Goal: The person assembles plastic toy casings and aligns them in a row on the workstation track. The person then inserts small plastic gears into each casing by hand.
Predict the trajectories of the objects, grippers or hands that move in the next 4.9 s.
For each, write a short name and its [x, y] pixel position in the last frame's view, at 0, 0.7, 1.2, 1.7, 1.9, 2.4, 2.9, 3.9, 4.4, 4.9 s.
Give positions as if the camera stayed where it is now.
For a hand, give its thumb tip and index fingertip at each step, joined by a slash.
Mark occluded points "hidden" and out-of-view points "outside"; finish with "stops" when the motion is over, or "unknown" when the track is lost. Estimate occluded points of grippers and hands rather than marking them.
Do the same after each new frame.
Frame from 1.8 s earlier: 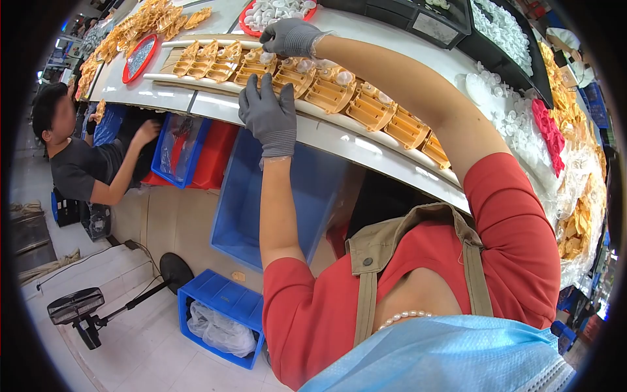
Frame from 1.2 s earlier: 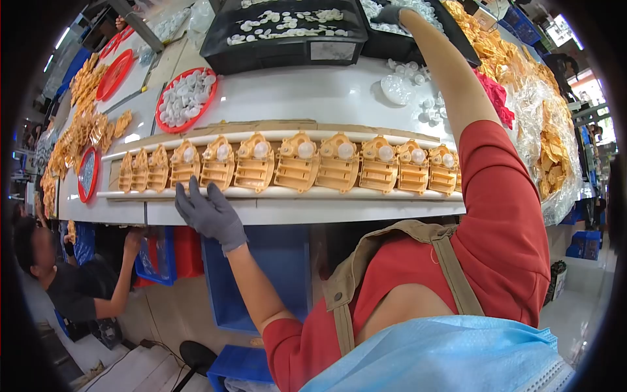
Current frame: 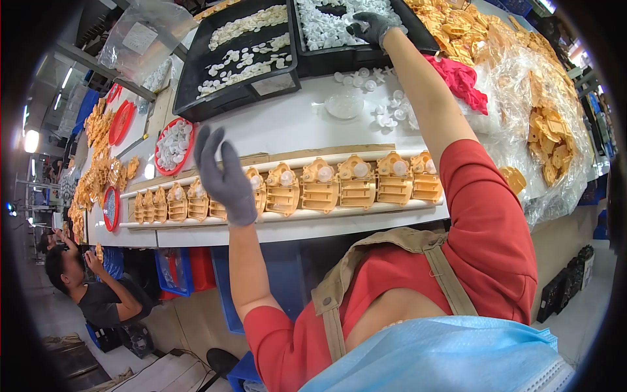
handful of white plastic gears: [361, 26] [341, 43] [319, 101] [257, 159] [238, 179] [186, 223] [183, 224] [185, 220] [198, 217] [205, 220]
white plastic gear: hidden hidden hidden [275, 136] [261, 152] [172, 172] [173, 183] [175, 188] stops
white plastic gear: hidden hidden hidden hidden hidden hidden hidden hidden [188, 207] [190, 181]
left hand: [226, 144]/[220, 130] [313, 33]/[335, 24] [295, 89]/[311, 78] [233, 155]/[247, 142] [213, 174]/[224, 161] [168, 228]/[171, 213] [167, 230]/[170, 215] [168, 224]/[173, 208] [177, 216]/[184, 202] [187, 221]/[196, 205]
right hand: [356, 29]/[359, 18] [345, 23]/[331, 28] [337, 78]/[320, 70] [281, 141]/[265, 138] [262, 164]/[252, 155] [173, 176]/[167, 171] [172, 184]/[166, 186] [170, 188]/[164, 185] [187, 203]/[180, 202] [194, 180]/[186, 182]

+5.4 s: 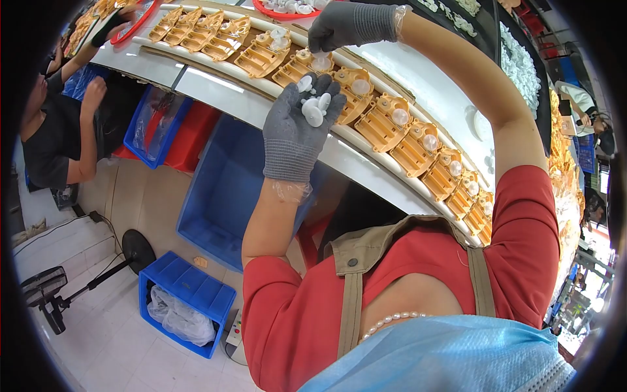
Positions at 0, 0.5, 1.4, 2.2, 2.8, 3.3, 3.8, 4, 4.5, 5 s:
handful of white plastic gears: [313, 103] [340, 121] [346, 140] [368, 140] [393, 151] [391, 163] [392, 163] [393, 163] [422, 173] hidden
white plastic gear: hidden [334, 95] [361, 74] stops
white plastic gear: hidden hidden hidden hidden [407, 136] [411, 101] [401, 106] stops
white plastic gear: hidden hidden hidden hidden hidden hidden hidden hidden [421, 162] [451, 162]
left hand: [289, 85]/[312, 76] [305, 85]/[344, 87] [317, 105]/[351, 106] [334, 99]/[370, 94] [379, 117]/[406, 115] [381, 132]/[400, 131] [382, 132]/[400, 132] [381, 131]/[401, 132] [409, 132]/[438, 138] [438, 154]/[455, 162]
right hand: [330, 50]/[319, 47] [349, 98]/[345, 87] [368, 78]/[360, 69] [382, 129]/[363, 113] [418, 147]/[411, 133] [418, 110]/[408, 95] [410, 119]/[402, 99] [415, 120]/[408, 93] [435, 167]/[425, 158] [461, 172]/[453, 156]

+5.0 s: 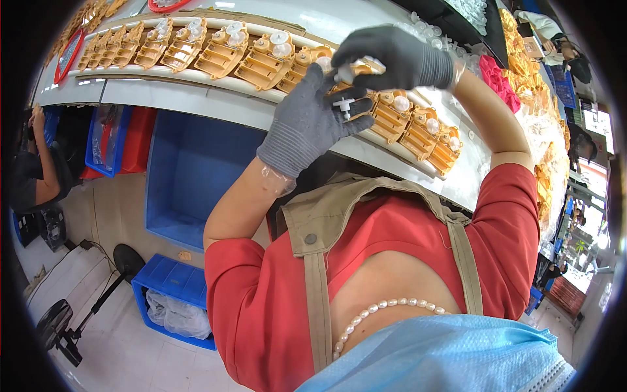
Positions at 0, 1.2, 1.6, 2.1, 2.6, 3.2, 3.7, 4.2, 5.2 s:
white plastic gear: [345, 73] [322, 50] stops
white plastic gear: [344, 105] [326, 104] [327, 102] [368, 120] [372, 66] [362, 72] stops
left hand: [314, 67]/[349, 72] [305, 80]/[330, 78] [296, 73]/[328, 76] [332, 73]/[369, 87] [367, 114]/[372, 104] [378, 123]/[376, 105] unknown
right hand: [358, 80]/[335, 63] [331, 57]/[320, 43] [333, 48]/[321, 30] [383, 126]/[378, 116] [382, 73]/[374, 62] [374, 77]/[367, 68] unknown

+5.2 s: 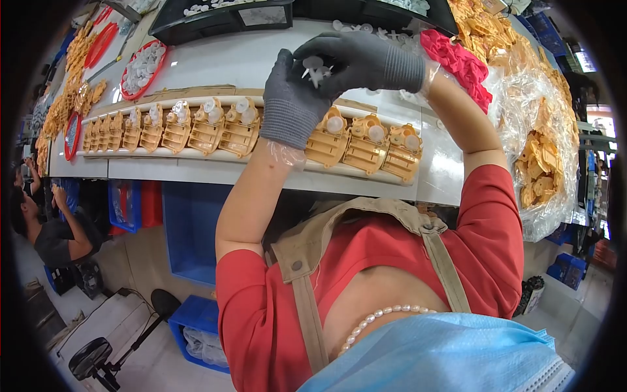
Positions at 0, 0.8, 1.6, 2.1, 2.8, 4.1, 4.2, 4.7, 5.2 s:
small bunch of white plastic gears: [315, 70] [326, 135] [314, 163] [319, 153] hidden hidden hidden hidden hidden
white plastic gear: hidden [341, 105] [332, 112] stops
white plastic gear: hidden hidden hidden hidden [348, 166] [358, 166] [358, 166] [367, 153] [413, 126]
left hand: [282, 47]/[315, 48] [307, 116]/[337, 112] [304, 145]/[324, 142] [297, 130]/[330, 133] [342, 146]/[361, 149] [344, 149]/[362, 153] [344, 149]/[362, 153] [337, 122]/[374, 136] [391, 133]/[399, 134]
right hand: [321, 84]/[301, 55] [349, 113]/[330, 98] [337, 112]/[324, 106] [336, 126]/[321, 109] [384, 118]/[370, 104] [378, 121]/[374, 113] [376, 122]/[374, 112] [379, 156]/[364, 147] [417, 136]/[406, 116]

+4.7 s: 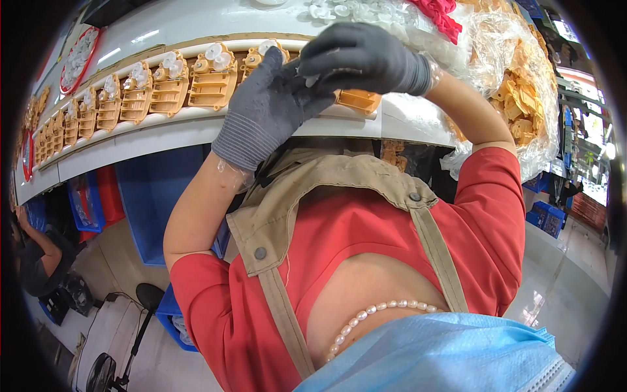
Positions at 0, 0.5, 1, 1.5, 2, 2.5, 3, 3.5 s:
white plastic gear: [311, 78] [367, 43] [369, 57] [367, 56] [369, 59] stops
left hand: [270, 47]/[318, 59] [338, 48]/[352, 56] [374, 127]/[391, 106] [367, 117]/[384, 102] [369, 112]/[384, 100] [371, 111]/[382, 101] stops
right hand: [327, 81]/[305, 70] [374, 55]/[357, 32] [380, 58]/[362, 46] [376, 56]/[360, 48] [379, 60]/[363, 50] [378, 60]/[362, 51] [373, 62]/[369, 51] [366, 55]/[369, 49]

